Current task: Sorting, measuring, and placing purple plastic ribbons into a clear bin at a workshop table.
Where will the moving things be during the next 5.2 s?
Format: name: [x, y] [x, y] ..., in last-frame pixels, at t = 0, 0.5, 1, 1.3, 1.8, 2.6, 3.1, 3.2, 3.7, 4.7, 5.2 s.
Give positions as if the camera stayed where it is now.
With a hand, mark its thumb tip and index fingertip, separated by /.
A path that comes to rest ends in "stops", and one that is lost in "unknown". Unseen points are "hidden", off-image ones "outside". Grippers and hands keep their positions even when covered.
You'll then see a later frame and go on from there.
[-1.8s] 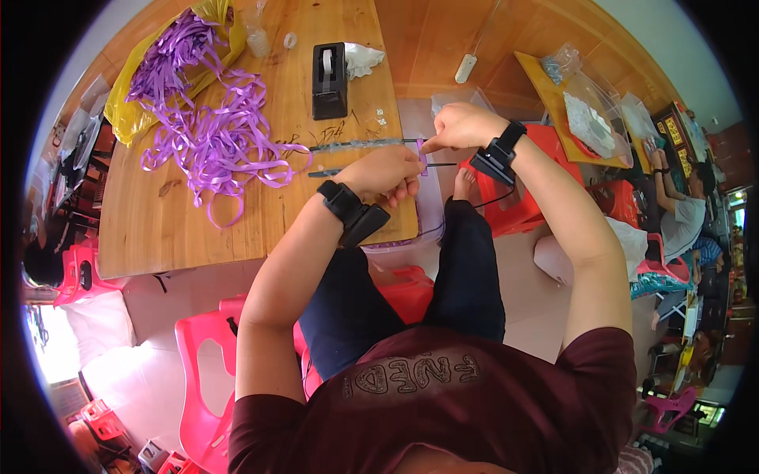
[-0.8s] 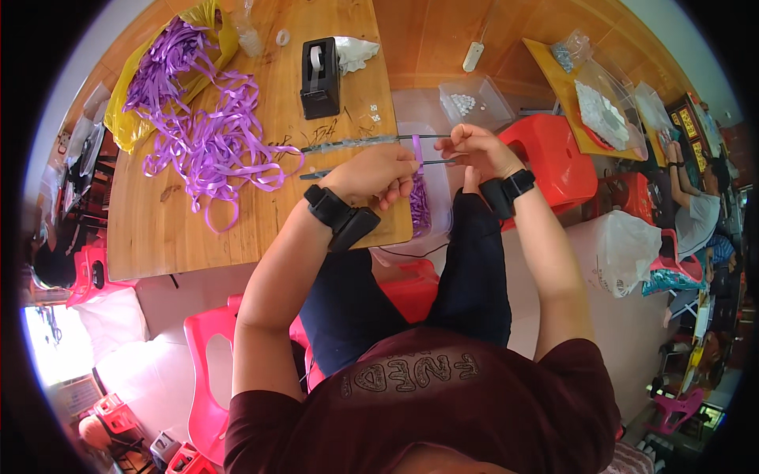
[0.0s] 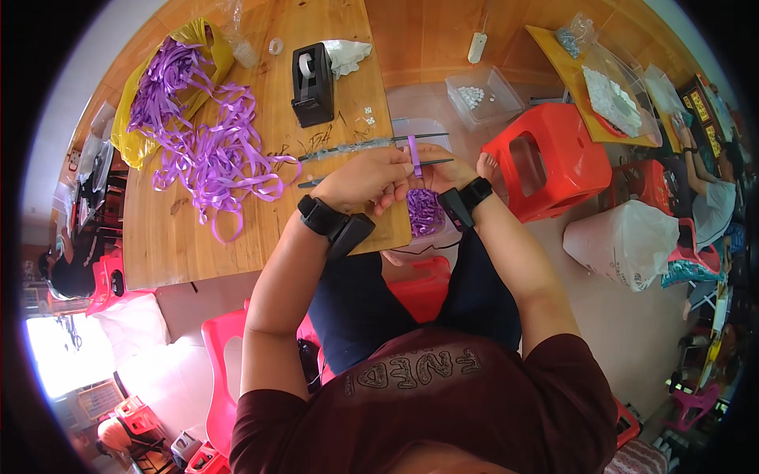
purple ribbon: [414, 155] [415, 156] [417, 153] [416, 155] [414, 155] [463, 166] hidden hidden hidden hidden hidden
purple ribbon: hidden hidden hidden hidden [278, 168] [282, 168] [216, 233] [325, 212] [405, 286] [419, 266] [437, 260]
tangled bunch of purple ribbons: [221, 158] [221, 158] [221, 158] [221, 158] [221, 158] [221, 158] [215, 140] [209, 162] stops
left hand: [410, 169]/[415, 178] [411, 169]/[415, 179] [413, 168]/[415, 179] [412, 169]/[410, 182] [411, 168]/[409, 182] [287, 188]/[285, 176] [215, 188]/[221, 175] [309, 231]/[318, 220] [356, 309]/[358, 296] [416, 244]/[430, 243] [412, 257]/[419, 251]
right hand: [411, 152]/[396, 155] [438, 128]/[414, 150] [425, 145]/[426, 151] [420, 150]/[409, 156] [418, 138]/[404, 148] [459, 147]/[456, 151] [470, 161]/[468, 152] [450, 190]/[449, 172] [428, 217]/[421, 212] [458, 305]/[442, 301] [470, 263]/[469, 260]

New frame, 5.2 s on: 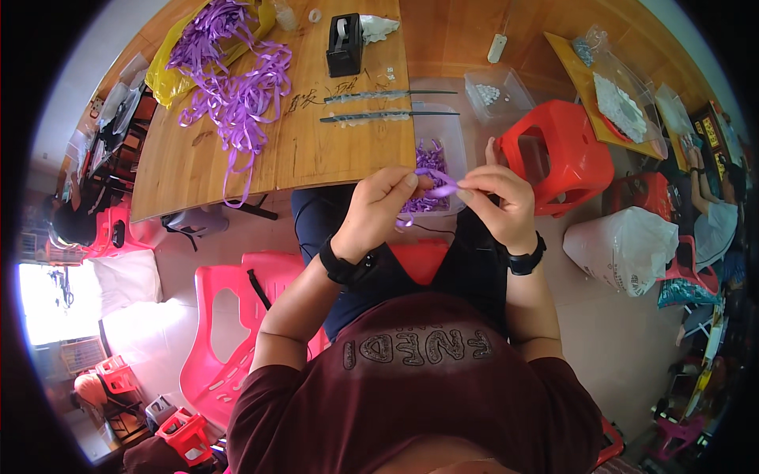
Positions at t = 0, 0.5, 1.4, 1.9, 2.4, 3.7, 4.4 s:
purple ribbon: [436, 186] [432, 175] [457, 166] [452, 102] [423, 103] [434, 162] [428, 161]
left hand: [414, 182]/[421, 181] [416, 182]/[426, 190] [433, 189]/[440, 203] [436, 190]/[445, 182] [418, 103]/[423, 89] [440, 232]/[440, 226] [428, 215]/[425, 220]
right hand: [467, 190]/[466, 186] [440, 185]/[436, 158] [482, 142]/[476, 132] [460, 95]/[454, 87] [425, 104]/[419, 96] [438, 201]/[442, 210] [435, 227]/[434, 235]

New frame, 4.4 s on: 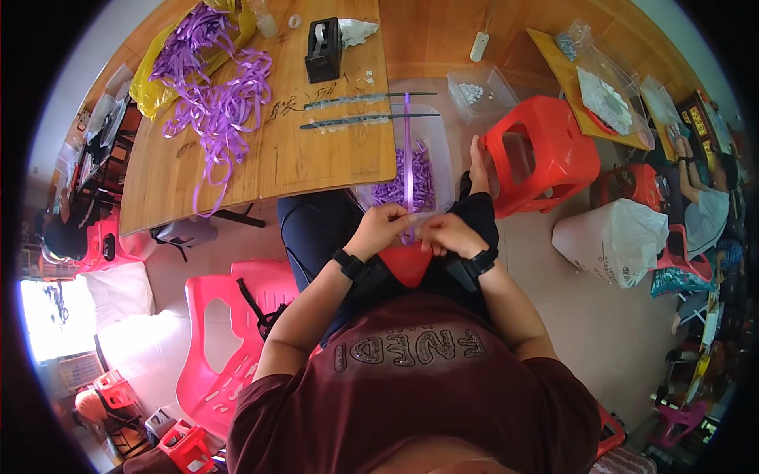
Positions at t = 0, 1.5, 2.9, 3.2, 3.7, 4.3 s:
purple ribbon: [409, 164] [424, 154] [411, 115] [408, 141] [414, 133] [408, 101]
left hand: [411, 217]/[409, 223] [415, 222]/[429, 183] [406, 98]/[403, 100] [405, 97]/[402, 98] [402, 93]/[402, 95] [392, 75]/[390, 80]
right hand: [419, 229]/[419, 237] [428, 127]/[410, 116] [399, 136]/[400, 141] [407, 193]/[408, 197] [425, 173]/[421, 160] [405, 81]/[402, 72]

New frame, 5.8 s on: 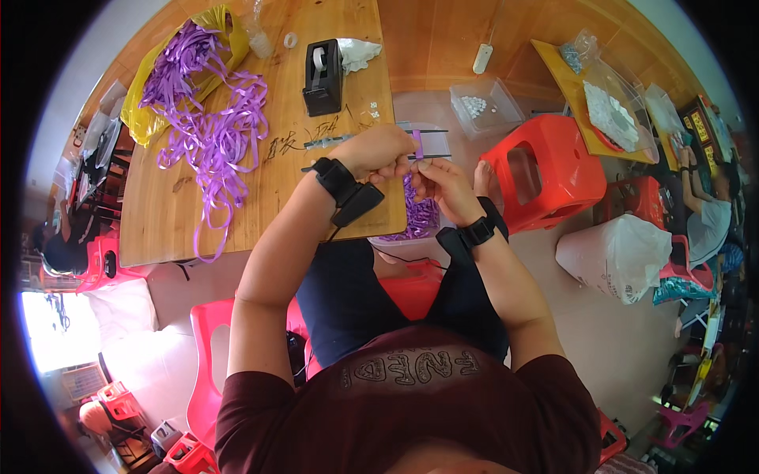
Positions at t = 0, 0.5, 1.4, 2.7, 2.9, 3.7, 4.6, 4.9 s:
left hand: [415, 144]/[403, 162] [415, 147]/[410, 167] [420, 168]/[427, 180] [427, 160]/[423, 173] [423, 160]/[420, 173] [418, 161]/[415, 173] stops
right hand: [422, 163]/[410, 171] [422, 164]/[415, 170] [322, 68]/[333, 72] [421, 133]/[430, 133] [421, 138]/[432, 136] [430, 142]/[418, 142] [429, 146]/[419, 150] [420, 147]/[409, 152]

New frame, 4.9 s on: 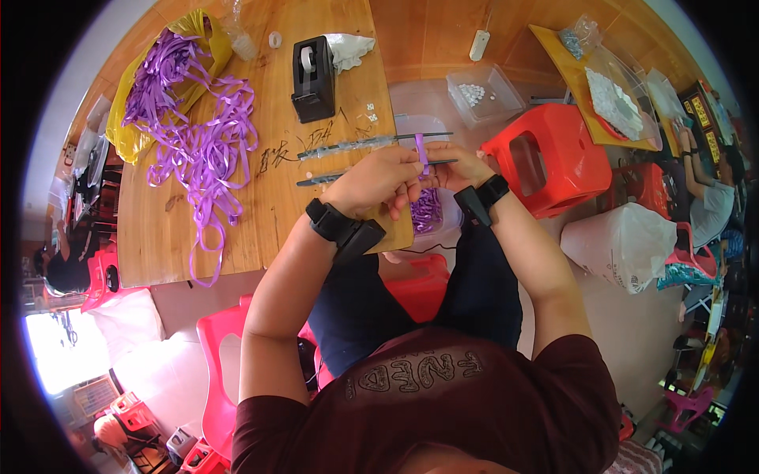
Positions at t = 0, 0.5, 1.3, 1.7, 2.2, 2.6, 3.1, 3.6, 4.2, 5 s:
purple ribbon: [421, 154] [423, 155] [423, 152] [466, 154] hidden hidden hidden hidden hidden hidden
purple ribbon: hidden hidden hidden hidden [252, 165] [303, 224] [374, 228] [369, 240] [397, 242] [427, 251]
tangled bunch of purple ribbons: [208, 149] [208, 149] [208, 149] [208, 149] [208, 149] [206, 190] [238, 165] [257, 135] [252, 127] [263, 127]
left hand: [420, 168]/[423, 177] [419, 166]/[422, 179] [417, 163]/[421, 172] [347, 177]/[352, 162] [272, 193]/[267, 193] [324, 239]/[326, 226] [271, 205]/[257, 185] [278, 168]/[267, 150] [229, 157]/[220, 120] [280, 165]/[274, 142]
right hand: [422, 149]/[410, 155] [432, 126]/[414, 141] [424, 137]/[404, 146] [482, 141]/[469, 145] [440, 204]/[438, 193] [448, 236]/[444, 210] [407, 252]/[395, 236] [404, 261]/[390, 252] [427, 262]/[410, 254] [450, 275]/[435, 266]

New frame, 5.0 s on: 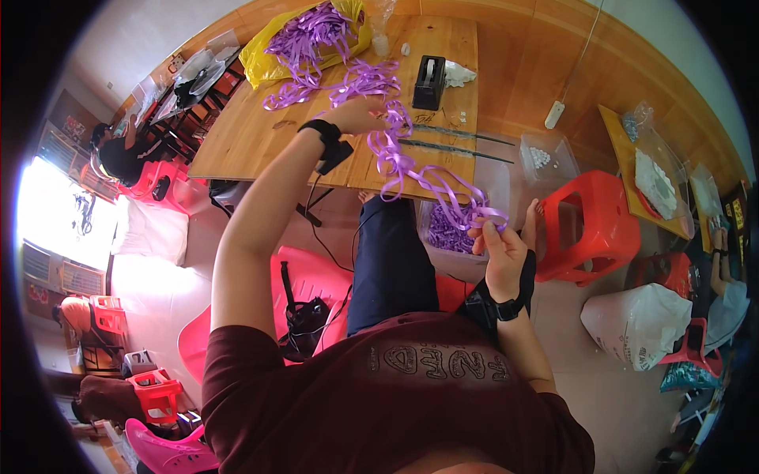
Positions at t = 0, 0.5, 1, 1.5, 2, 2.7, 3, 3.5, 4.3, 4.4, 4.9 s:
purple ribbon: [472, 204] [461, 205] [459, 213] [491, 207] [511, 183] [493, 157] [520, 172] [486, 202] [503, 195] [514, 193] [500, 147]
tangled bunch of purple ribbons: [375, 101] [368, 98] [364, 85] [348, 91] stops
purple ribbon: hidden [411, 174] [411, 162] [441, 173] [443, 183] [374, 98] [303, 81] [301, 89] stops
left hand: [379, 129]/[377, 116] [356, 95]/[355, 92] [353, 95]/[356, 75] [441, 191]/[444, 183] [430, 172]/[430, 171] [312, 11]/[325, 18] [292, 30]/[298, 39] [481, 185]/[488, 173] [493, 196]/[496, 186] [498, 210]/[504, 196] [486, 195]/[493, 186]
right hand: [485, 226]/[475, 220] [471, 224]/[461, 222] [462, 221]/[459, 212] [489, 195]/[482, 185] [520, 171]/[506, 170] [532, 172]/[522, 169] [557, 182]/[548, 175] [492, 195]/[491, 191] [518, 195]/[512, 181] [521, 185]/[517, 176] [506, 138]/[497, 129]

